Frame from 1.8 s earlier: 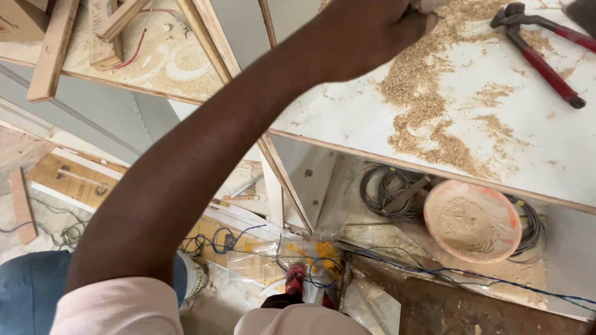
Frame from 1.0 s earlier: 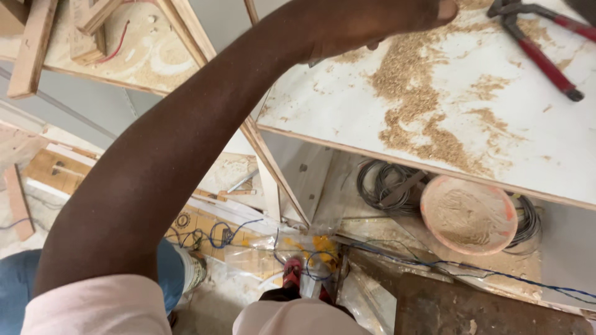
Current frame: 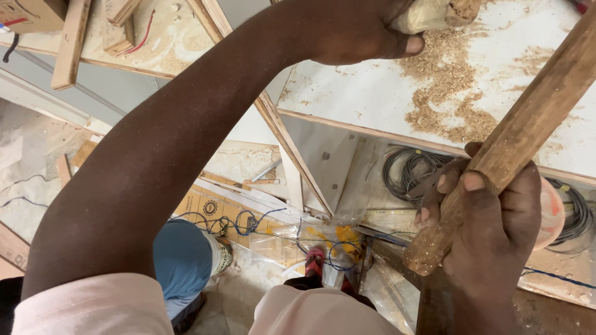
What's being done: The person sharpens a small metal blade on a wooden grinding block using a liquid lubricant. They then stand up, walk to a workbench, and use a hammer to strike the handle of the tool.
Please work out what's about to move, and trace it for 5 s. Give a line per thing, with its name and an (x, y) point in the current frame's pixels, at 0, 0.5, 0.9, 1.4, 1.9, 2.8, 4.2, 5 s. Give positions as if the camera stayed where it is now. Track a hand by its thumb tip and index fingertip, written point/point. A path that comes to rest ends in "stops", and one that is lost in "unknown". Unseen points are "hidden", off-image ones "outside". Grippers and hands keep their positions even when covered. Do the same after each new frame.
wooden-handled hammer: (531, 119) (521, 126) (512, 136) (494, 156) (488, 158) (460, 152) (517, 172) (510, 193)
chisel with pale wooden handle: (424, 15) (429, 28) (435, 43) (426, 56) (424, 60) (421, 57) (414, 70) (421, 60)
left hand: (420, 47)/(398, 28) (418, 59)/(405, 37) (405, 69)/(394, 65) (410, 91)/(415, 64) (405, 94)/(412, 73) (402, 90)/(409, 69) (393, 99)/(398, 79) (407, 95)/(413, 67)
right hand: (471, 173)/(470, 160) (467, 175)/(466, 168) (460, 186)/(462, 174) (433, 205)/(447, 188) (443, 213)/(443, 194) (409, 199)/(418, 188) (457, 204)/(469, 188) (459, 213)/(473, 201)

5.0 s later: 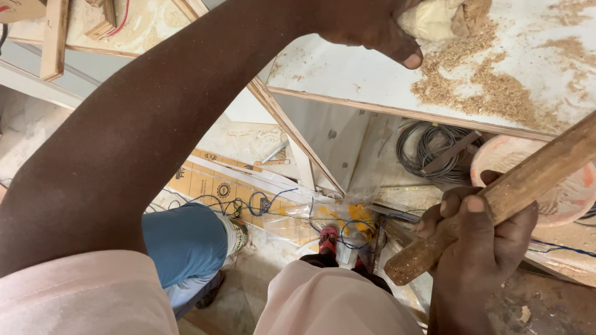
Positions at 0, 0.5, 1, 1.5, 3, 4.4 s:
wooden-handled hammer: (538, 175) (533, 175) (502, 148) (466, 147) outside (484, 128)
chisel with pale wooden handle: (431, 19) (436, 22) (430, 29) (432, 34) (429, 17) outside
left hand: (414, 63)/(423, 28) (414, 70)/(411, 34) (404, 65)/(419, 35) (402, 66)/(420, 42) (420, 62)/outside (406, 43)/outside
right hand: (475, 199)/(491, 185) (472, 203)/(484, 184) (444, 190)/(451, 178) (423, 194)/(433, 173) (541, 175)/(544, 155) (443, 164)/(449, 139)

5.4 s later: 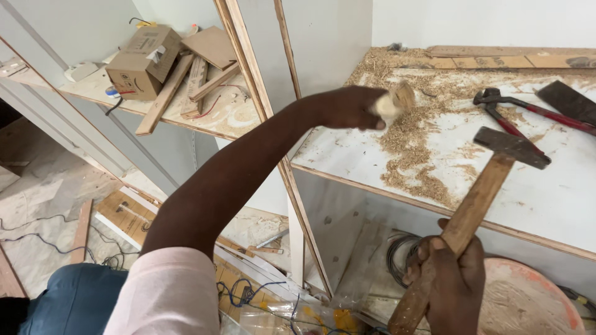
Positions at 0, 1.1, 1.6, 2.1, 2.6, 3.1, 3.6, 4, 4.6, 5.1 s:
wooden-handled hammer: (468, 219) (441, 216) (442, 215) (426, 210) (513, 223) (417, 206) (466, 210) (485, 218) (437, 200) (430, 202)
chisel with pale wooden handle: (388, 105) (387, 122) (391, 128) (390, 132) (389, 132) (393, 133) (388, 132) (426, 117) (396, 113) (392, 120)
left hand: (388, 131)/(396, 112) (383, 139)/(383, 127) (381, 146)/(382, 131) (379, 150)/(383, 131) (379, 152)/(377, 134) (380, 151)/(382, 134) (385, 149)/(386, 131) (418, 143)/(427, 105) (380, 123)/(380, 113) (375, 129)/(379, 119)
right hand: (440, 241)/(442, 224) (413, 235)/(417, 222) (414, 234)/(417, 221) (410, 228)/(415, 218) (460, 233)/(462, 224) (390, 223)/(390, 215) (444, 229)/(441, 221) (460, 231)/(457, 220) (412, 221)/(414, 209) (406, 221)/(409, 211)

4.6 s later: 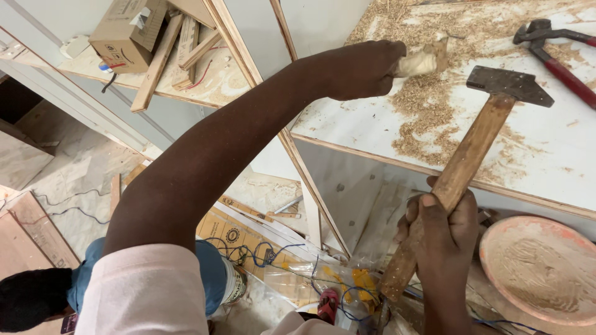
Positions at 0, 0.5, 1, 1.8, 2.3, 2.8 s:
wooden-handled hammer: (459, 172) (451, 174) (454, 175) (541, 216) (557, 226) (562, 229)
chisel with pale wooden handle: (413, 65) (407, 75) (413, 94) (414, 92) (415, 90) (419, 85)
left hand: (392, 80)/(392, 67) (386, 88)/(392, 74) (390, 97)/(395, 84) (392, 94)/(394, 84) (392, 97)/(392, 93) (400, 93)/(396, 89)
right hand: (428, 198)/(432, 182) (421, 197)/(425, 185) (425, 197)/(428, 184) (482, 219)/(478, 206) (546, 214)/(527, 206) (546, 225)/(544, 210)

